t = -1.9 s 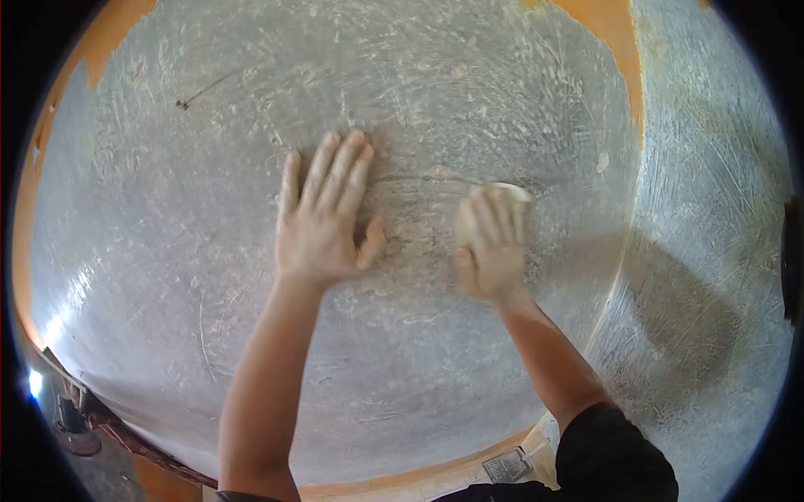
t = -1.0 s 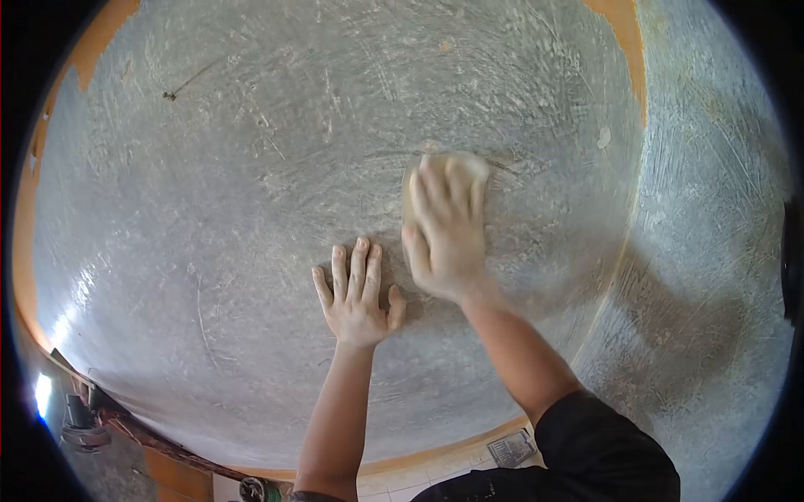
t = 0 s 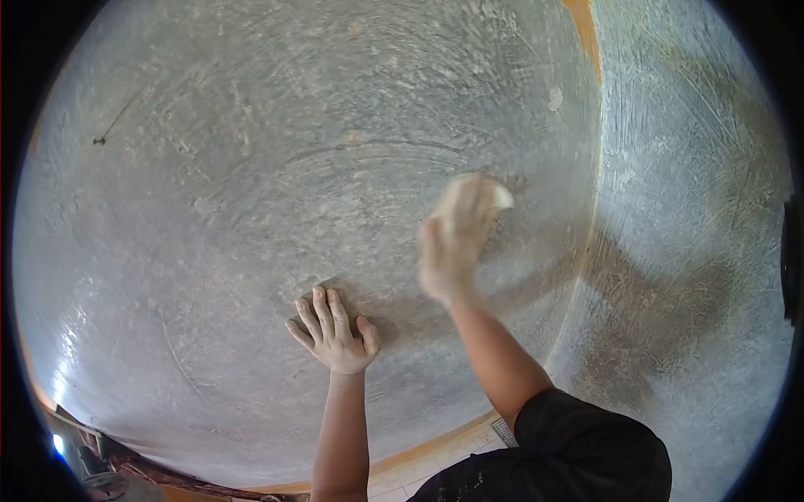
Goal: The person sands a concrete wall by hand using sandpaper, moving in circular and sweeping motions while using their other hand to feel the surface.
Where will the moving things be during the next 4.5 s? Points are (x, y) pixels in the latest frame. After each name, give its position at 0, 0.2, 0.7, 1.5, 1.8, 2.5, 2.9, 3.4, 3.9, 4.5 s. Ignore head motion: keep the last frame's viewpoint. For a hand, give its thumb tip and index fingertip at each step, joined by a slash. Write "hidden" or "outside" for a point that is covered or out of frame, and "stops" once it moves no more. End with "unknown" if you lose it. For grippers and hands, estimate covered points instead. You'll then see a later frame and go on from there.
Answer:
folded tan sandpaper sheet: (471, 210) (453, 290) (459, 289) (509, 266) (505, 280) (545, 195) (535, 227) (515, 254) (494, 282) (551, 224)
left hand: (356, 318)/(327, 288) (364, 323)/(336, 294) (379, 325)/(352, 298) (419, 324)/(396, 294) (426, 321)/(401, 294) (437, 317)/(413, 294) stops
right hand: (436, 225)/(460, 192) (425, 306)/(432, 269) (431, 306)/(451, 274) (471, 268)/(502, 251) (481, 300)/(492, 266) (523, 207)/(548, 185) (505, 244)/(531, 212) (487, 269)/(502, 237) (463, 301)/(471, 270) (523, 237)/(547, 210)

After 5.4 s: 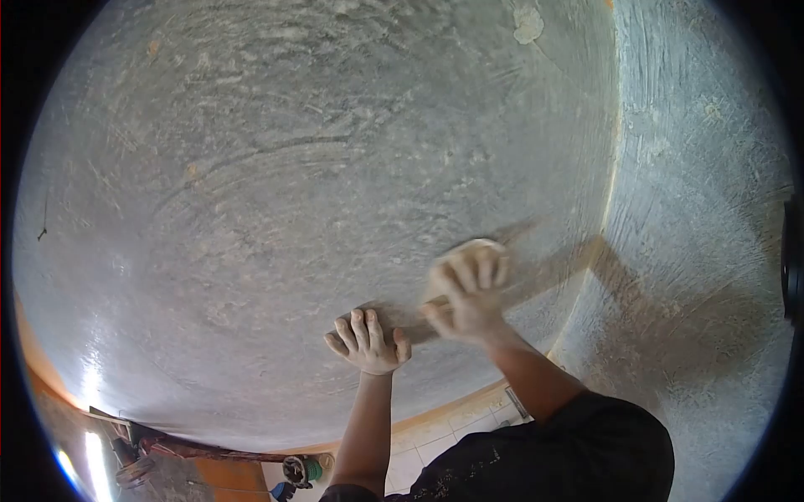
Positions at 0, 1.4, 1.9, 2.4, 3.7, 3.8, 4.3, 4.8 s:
folded tan sandpaper sheet: (467, 266) (484, 182) (497, 183) (516, 204) (451, 283) (488, 262) (463, 281) (440, 316)
left hand: (396, 329)/(364, 308) (396, 334)/(374, 308) (397, 335)/(373, 311) (397, 335)/(373, 312) (399, 338)/(376, 311) (397, 336)/(376, 309) (383, 346)/(350, 328) (366, 360)/(296, 346)
right hand: (426, 282)/(442, 229) (424, 226)/(475, 165) (432, 220)/(486, 168) (461, 218)/(521, 175) (408, 311)/(437, 257) (443, 283)/(496, 233) (417, 300)/(470, 251) (400, 327)/(444, 285)

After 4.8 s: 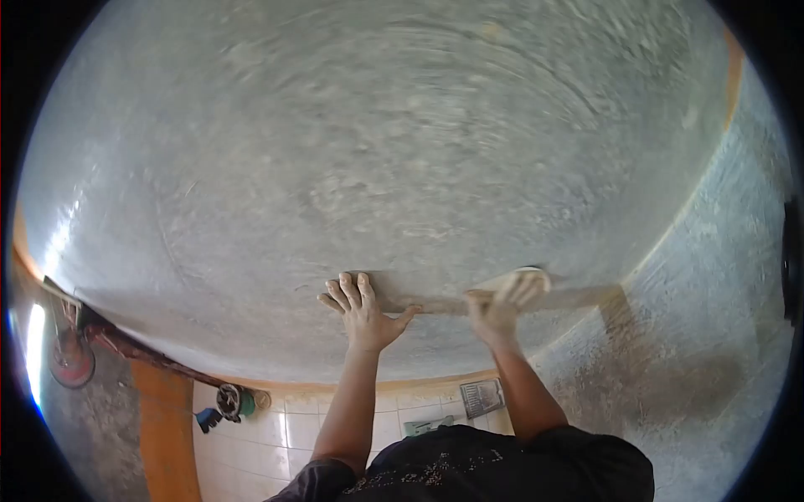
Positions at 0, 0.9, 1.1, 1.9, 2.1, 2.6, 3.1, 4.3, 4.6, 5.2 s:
folded tan sandpaper sheet: (511, 287) (414, 260) (456, 284) (449, 272) (467, 294) (463, 306) (473, 310) (467, 304) stops
left hand: (414, 308)/(356, 270) (394, 317)/(365, 282) (394, 318)/(369, 283) (394, 319)/(372, 284) (393, 320)/(372, 284) (394, 321)/(374, 285) (395, 322)/(366, 284) (396, 322)/(348, 282) stops
right hand: (468, 286)/(524, 261) (375, 274)/(430, 233) (415, 285)/(476, 260) (402, 272)/(477, 253) (431, 285)/(495, 279) (428, 299)/(488, 293) (449, 297)/(498, 298) (433, 305)/(499, 292) (438, 303)/(492, 293) (438, 305)/(489, 299)

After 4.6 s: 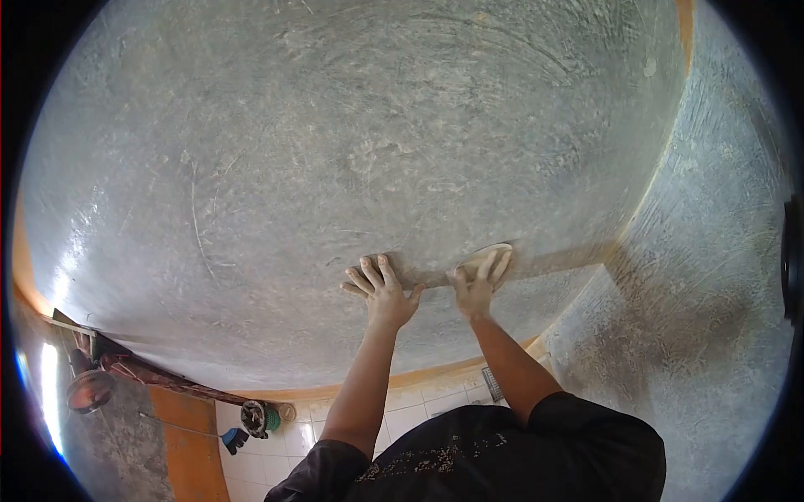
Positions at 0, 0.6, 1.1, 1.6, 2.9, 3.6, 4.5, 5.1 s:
folded tan sandpaper sheet: (484, 265) (481, 268) (467, 248) (397, 138) (164, 155) (92, 169) (168, 211) (329, 179)
left hand: (422, 289)/(373, 256) (421, 291)/(376, 258) (415, 306)/(386, 263) (390, 294)/(362, 257) (250, 259)/(210, 242) (249, 262)/(211, 244) (249, 262)/(215, 243) (253, 254)/(218, 239)
right hand: (458, 268)/(506, 249) (458, 270)/(505, 256) (431, 266)/(474, 229) (411, 198)/(367, 150) (200, 169)/(156, 163) (125, 181)/(97, 191) (174, 194)/(151, 198) (347, 161)/(313, 136)

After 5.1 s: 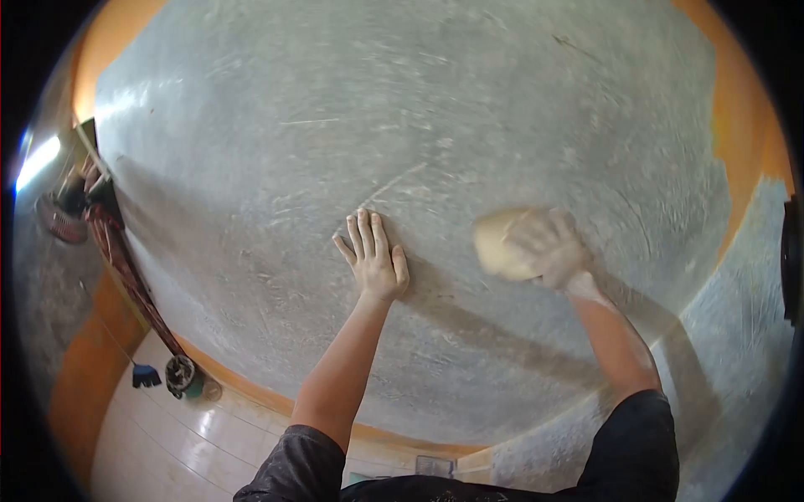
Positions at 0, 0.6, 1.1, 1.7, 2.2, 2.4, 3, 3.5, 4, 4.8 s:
folded tan sandpaper sheet: (515, 242) (578, 290) (581, 361) (564, 385) (542, 377) (549, 385) (549, 376) (528, 367) (540, 354) (529, 342)
left hand: (395, 249)/(375, 215) (483, 299)/(484, 259) (500, 359)/(502, 321) (511, 378)/(506, 341) (491, 390)/(492, 361) (482, 395)/(486, 365) (484, 364)/(482, 328) (481, 367)/(478, 333) (481, 369)/(466, 332) (479, 369)/(467, 334)
right hand: (534, 240)/(526, 210) (559, 305)/(570, 287) (554, 353)/(568, 352) (546, 376)/(557, 374) (531, 383)/(544, 376) (534, 385)/(544, 384) (522, 373)/(530, 364) (519, 373)/(523, 361) (515, 366)/(530, 348) (513, 360)/(522, 341)

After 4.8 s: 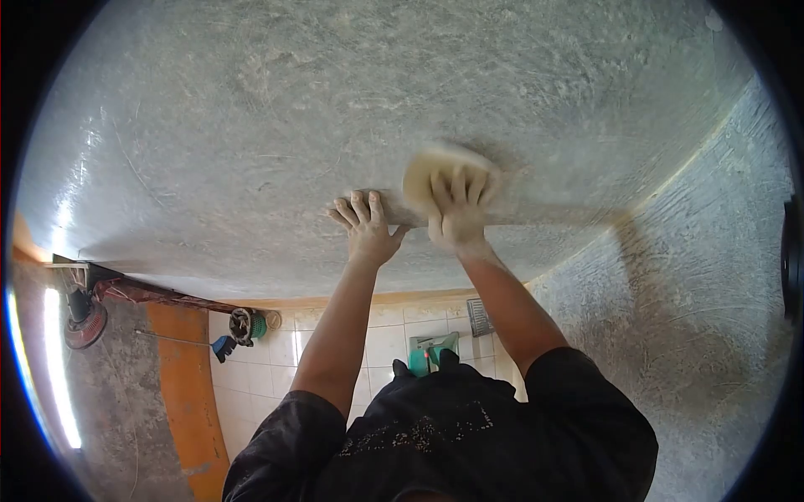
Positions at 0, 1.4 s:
folded tan sandpaper sheet: (450, 178) (424, 200)
left hand: (406, 230)/(366, 192) (392, 259)/(370, 211)
right hand: (432, 212)/(437, 180) (413, 221)/(425, 185)

